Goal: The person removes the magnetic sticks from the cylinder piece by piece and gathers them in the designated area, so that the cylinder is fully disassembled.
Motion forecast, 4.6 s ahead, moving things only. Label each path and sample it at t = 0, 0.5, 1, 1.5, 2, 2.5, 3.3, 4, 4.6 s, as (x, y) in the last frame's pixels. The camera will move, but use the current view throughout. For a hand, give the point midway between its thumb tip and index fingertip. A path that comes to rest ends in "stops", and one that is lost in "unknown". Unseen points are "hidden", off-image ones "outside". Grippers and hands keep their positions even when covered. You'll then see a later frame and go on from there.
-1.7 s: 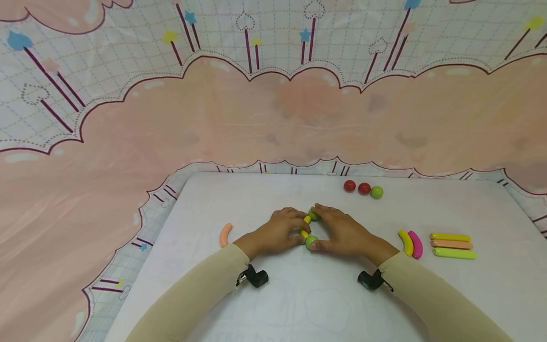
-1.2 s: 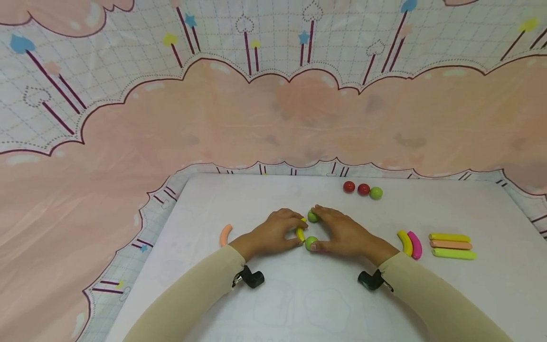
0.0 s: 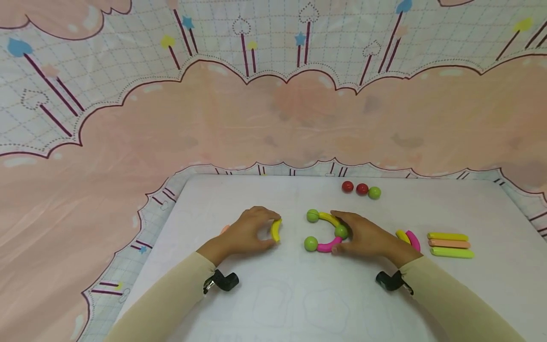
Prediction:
yellow curved magnetic stick: (275, 230) (261, 229) (242, 228) (226, 228) (218, 232) stops
green magnetic ball: (310, 244) (310, 244) (310, 244) (310, 244) (310, 244) (310, 244) (310, 244) (310, 243) (302, 233)
pink curved magnetic stick: (329, 247) (329, 247) (329, 247) (329, 247) (329, 247) (329, 247) (329, 247) (329, 246) (316, 246)
green magnetic ball: (341, 232) (341, 232) (341, 232) (341, 232) (341, 232) (341, 232) (341, 232) (342, 234) (335, 243)
left hand: (273, 231) (257, 229) (238, 228) (223, 230) (214, 234) (212, 238) (244, 228) (301, 244) (299, 233)

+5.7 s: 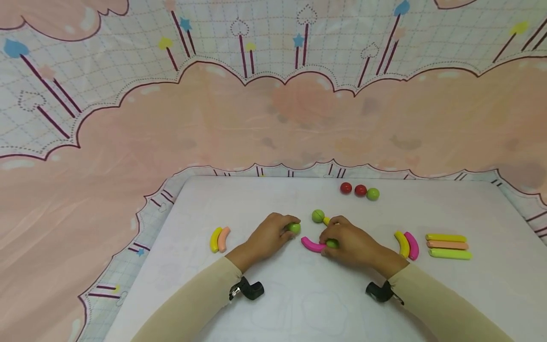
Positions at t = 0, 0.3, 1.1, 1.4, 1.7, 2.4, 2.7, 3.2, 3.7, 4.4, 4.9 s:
green magnetic ball: (295, 229) (288, 221) (265, 204) (255, 198) (249, 195) (240, 191) stops
left hand: (292, 228) (285, 221) (261, 204) (251, 198) (245, 195) (235, 190) (234, 189) (235, 190) (234, 185) (280, 215) (305, 246)
right hand: (316, 250) (318, 248) (325, 246) (326, 246) (325, 246) (325, 246) (325, 246) (325, 246) (325, 245) (323, 245) (318, 247)

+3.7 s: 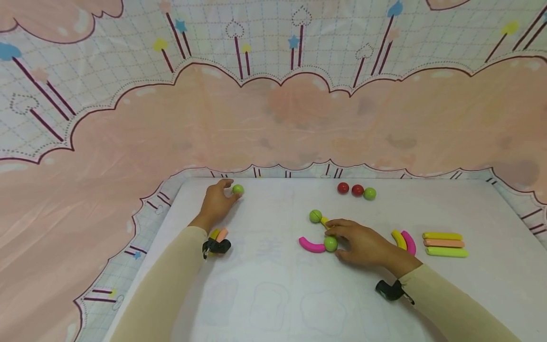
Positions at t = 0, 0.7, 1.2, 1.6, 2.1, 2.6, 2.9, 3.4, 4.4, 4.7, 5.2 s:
pink curved magnetic stick: (310, 247) (306, 243) (306, 244) (305, 244) (306, 245) (301, 244) (298, 241) (297, 240) (262, 229) (252, 228) (236, 230)
left hand: (232, 187) (278, 216) (303, 246) (304, 247) (303, 245) (298, 246) (298, 241) (297, 240) (260, 229) (250, 228) (234, 230)

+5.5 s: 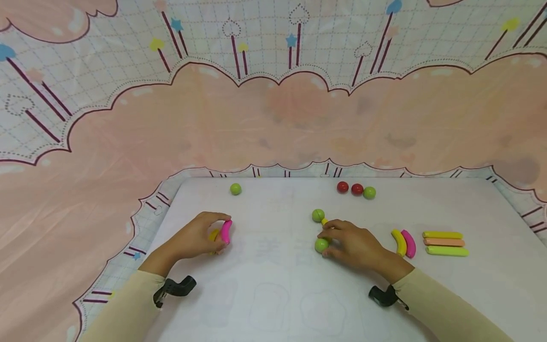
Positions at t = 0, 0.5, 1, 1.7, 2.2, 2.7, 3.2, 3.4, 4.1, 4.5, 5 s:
pink curved magnetic stick: (226, 231) (210, 233) (202, 237) stops
green magnetic ball: (321, 245) (322, 245) (321, 245) (322, 245) (321, 245) (321, 245) (321, 245) (321, 245) (319, 246) (317, 246) (305, 241)
left hand: (223, 233) (208, 234) (202, 238) (203, 240) (212, 223) (268, 238) (308, 245) (313, 244) (315, 246) (313, 247) (302, 242)
right hand: (315, 248) (315, 248) (315, 248) (315, 246) (320, 232) stops

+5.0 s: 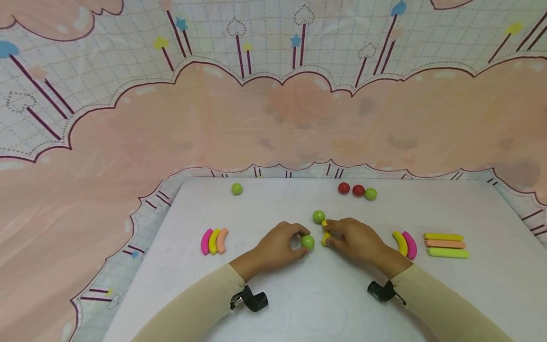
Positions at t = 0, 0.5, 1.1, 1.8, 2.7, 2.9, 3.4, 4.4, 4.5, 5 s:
green magnetic ball: (307, 242) (288, 223) (262, 202) (235, 189) (225, 191) stops
left hand: (303, 243) (284, 224) (257, 203) (230, 189) (219, 191) (219, 192) (219, 191) (268, 194) (274, 198) (299, 214)

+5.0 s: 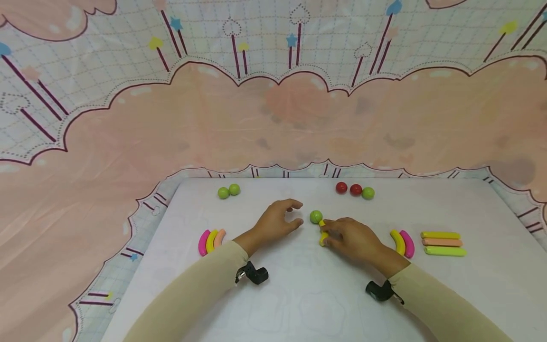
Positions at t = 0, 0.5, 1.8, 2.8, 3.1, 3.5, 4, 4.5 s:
green magnetic ball: (316, 217) (315, 217) (305, 207) (266, 183) (248, 179) (228, 177) (213, 181) (210, 190)
left hand: (296, 213) (308, 217) (301, 208) (261, 183) (243, 180) (223, 179) (208, 180) (204, 189)

